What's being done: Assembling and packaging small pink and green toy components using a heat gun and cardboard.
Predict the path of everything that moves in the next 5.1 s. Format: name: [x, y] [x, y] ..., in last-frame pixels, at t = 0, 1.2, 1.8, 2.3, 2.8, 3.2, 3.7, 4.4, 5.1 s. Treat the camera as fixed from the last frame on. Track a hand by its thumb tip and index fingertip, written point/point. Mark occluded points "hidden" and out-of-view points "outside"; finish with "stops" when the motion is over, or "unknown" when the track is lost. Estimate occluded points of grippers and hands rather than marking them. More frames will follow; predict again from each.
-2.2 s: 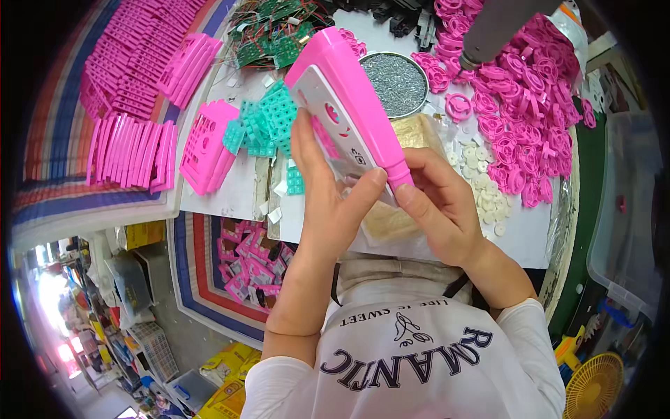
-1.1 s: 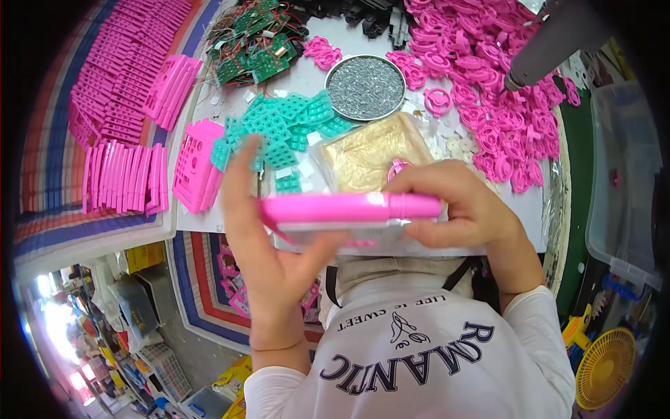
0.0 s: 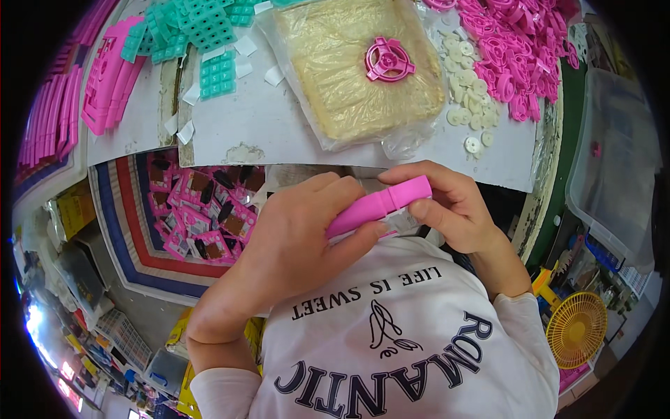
pink toy casing with white faceplate: [377, 213] [387, 231] [391, 223] [381, 213] [377, 195] [382, 119] [366, 83] outside [358, 39]
left hand: [367, 228]/[355, 211] [352, 277]/[366, 278] [370, 234]/[370, 202] [373, 206]/[369, 187] [350, 182]/[344, 158] [237, 67]/outside [325, 131]/[334, 120] [266, 36]/outside [355, 131]/[374, 75]
right hand: [409, 207]/[381, 177] [417, 283]/[424, 260] [413, 223]/[414, 188] [394, 197]/[387, 177] [394, 165]/[386, 145] [451, 91]/[438, 72] [439, 92]/[423, 58] [508, 12]/outside [405, 89]/[400, 49]

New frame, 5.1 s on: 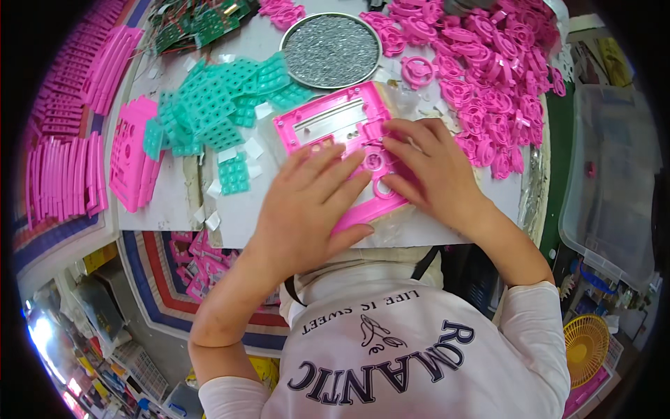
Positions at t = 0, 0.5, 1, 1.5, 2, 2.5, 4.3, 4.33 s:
gray electric screwdriver: [561, 35] [561, 35] [561, 35] [561, 35] [561, 35] [561, 35] [525, 18] [535, 26]
small white plastic disc: hidden hidden hidden [400, 216] hidden hidden [376, 159] [376, 159]
left hand: [349, 221]/[361, 174] [355, 214]/[366, 178] [358, 240]/[361, 220] [386, 237]/[389, 219] [337, 185]/[343, 148] [349, 146]/[350, 112] [327, 53]/[316, 60] [336, 66]/[328, 66]
right hand: [390, 176]/[383, 141] [440, 105]/[438, 96] [428, 135]/[417, 122] [406, 204]/[406, 198] [376, 154]/[375, 143] [377, 151]/[376, 138] [537, 20]/outside [550, 43]/outside

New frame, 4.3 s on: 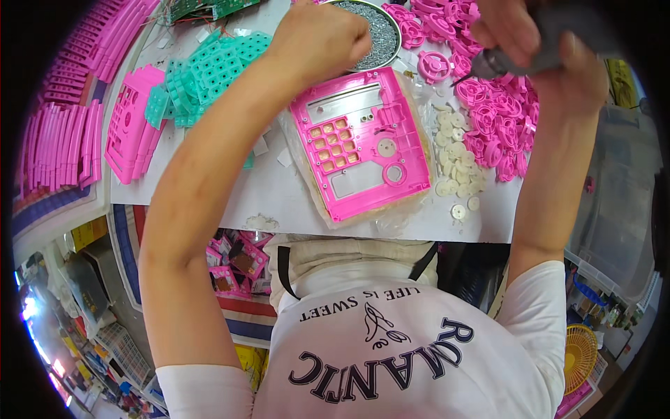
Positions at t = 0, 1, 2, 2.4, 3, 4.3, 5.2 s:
gray electric screwdriver: [555, 40] [573, 232] [575, 197] [569, 168] [530, 168] [556, 17] [556, 17]
teal rubber keypad: [249, 160] [249, 160] [249, 160] [249, 160] [249, 160] [351, 249] [339, 146]
left hand: [356, 53]/[348, 52] [397, 203]/[399, 197] [382, 204]/[387, 155] [364, 195]/[386, 156] [374, 201]/[381, 165] [328, 255]/[334, 242] [265, 206]/[253, 182]
right hand: [577, 54]/outside [563, 312]/[561, 223] [566, 239]/[545, 156] [537, 166]/[509, 106] [411, 166]/[432, 133] [365, 260]/[319, 200] [344, 139]/[360, 124]

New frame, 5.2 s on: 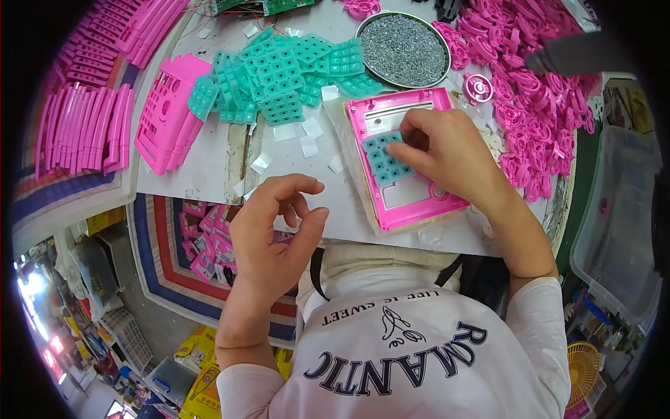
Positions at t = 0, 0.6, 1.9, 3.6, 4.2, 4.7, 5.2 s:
brown circuit board with wires: hidden hidden [299, 101] [276, 192] [419, 305] [435, 275] [402, 157]
left hand: [318, 211]/[310, 187] [297, 139]/[292, 116] [306, 170]/[310, 156] [281, 212]/[296, 158] [409, 304]/[428, 292] [407, 281]/[424, 265] [413, 264]/[410, 210]
right hand: [394, 151]/[409, 138] [381, 237]/[379, 156] [373, 136]/[356, 121] [386, 203]/[338, 174] [485, 334]/[487, 268] [449, 264]/[448, 238] [407, 146]/[398, 128]

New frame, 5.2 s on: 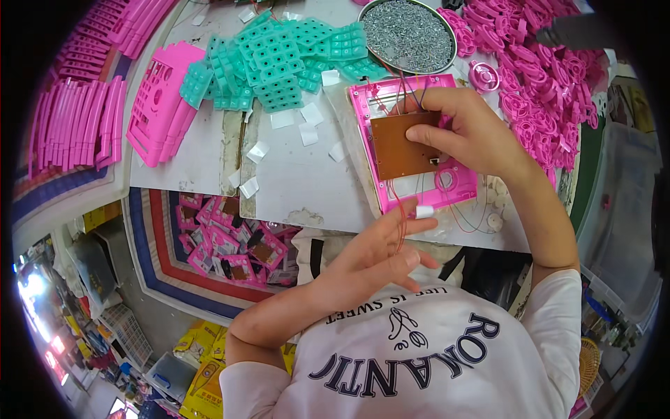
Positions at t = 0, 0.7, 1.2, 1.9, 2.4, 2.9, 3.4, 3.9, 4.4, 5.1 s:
gray electric screwdriver: [586, 31] [586, 31] [586, 31] [586, 31] [586, 31] [606, 209] [598, 185] [557, 118] [608, 186] [584, 174]
brown circuit board with wires: [406, 145] [385, 136] [387, 140] [394, 140] [413, 141] [403, 138] [403, 138] [400, 139] [395, 145] [395, 145]
left hand: [418, 258]/[414, 201] [397, 231]/[389, 167] [386, 38]/[381, 27] [438, 43]/[421, 38] [403, 155]/[398, 149] [410, 179]/[410, 173] [401, 171]/[399, 168] [401, 181]/[392, 180] [411, 171]/[414, 164] [393, 19]/[384, 19]
right hand: [412, 134]/[402, 115] [419, 161]/[409, 111] [397, 199]/[399, 150] [401, 207]/[404, 150] [644, 161]/[639, 123] [588, 227]/[582, 140] [544, 188]/[544, 126] [434, 114]/[455, 95] [564, 235]/[546, 144] [505, 195]/[508, 135]

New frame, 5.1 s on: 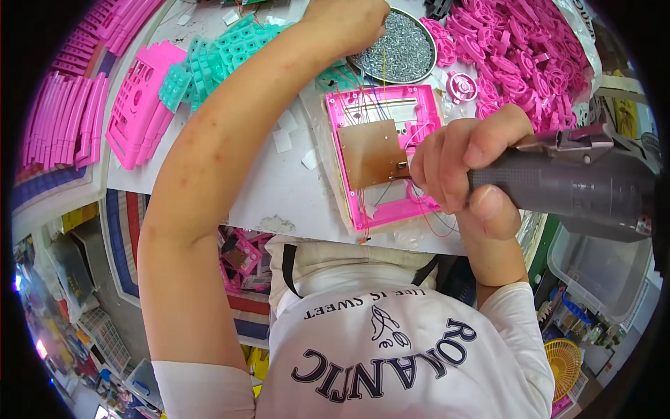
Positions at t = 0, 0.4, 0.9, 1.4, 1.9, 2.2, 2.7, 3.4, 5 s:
gray electric screwdriver: [560, 183] [554, 187] [531, 232] [558, 210] [512, 123] [539, 111] [592, 59] [592, 59] hidden
left hand: [373, 27]/[364, 27] [392, 67]/[377, 66] [350, 193]/[350, 187] [365, 196]/[357, 183] [376, 224]/[357, 191] [359, 240]/[345, 232] [328, 187]/[322, 162] [357, 206]/[354, 192] [364, 199]/[363, 187]
right hand: [476, 208]/[481, 147] [461, 214]/[471, 152] [391, 253]/[412, 200] [459, 263]/[457, 173] [336, 155]/[357, 119] [491, 159]/[519, 47] [381, 207]/[368, 197] [374, 191]/[382, 180] [381, 192]/[384, 183]

